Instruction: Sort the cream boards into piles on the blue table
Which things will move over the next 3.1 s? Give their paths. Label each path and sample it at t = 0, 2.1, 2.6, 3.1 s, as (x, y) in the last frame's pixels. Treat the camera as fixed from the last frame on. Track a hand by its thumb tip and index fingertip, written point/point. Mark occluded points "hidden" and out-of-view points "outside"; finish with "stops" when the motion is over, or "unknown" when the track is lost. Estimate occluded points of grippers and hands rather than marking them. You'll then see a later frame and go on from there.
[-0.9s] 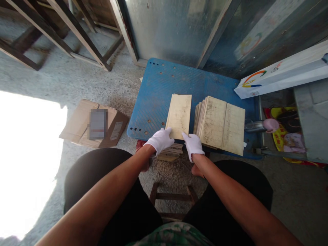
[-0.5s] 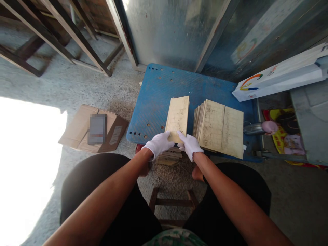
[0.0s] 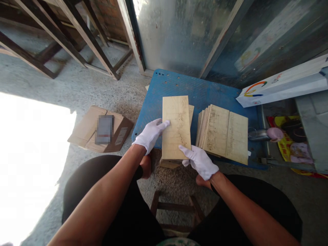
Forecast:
cream wooden board: (176, 128) (174, 171) stops
right hand: (180, 148)/(177, 148) (185, 175)/(182, 167) (174, 173)/(172, 171) (173, 172)/(172, 170)

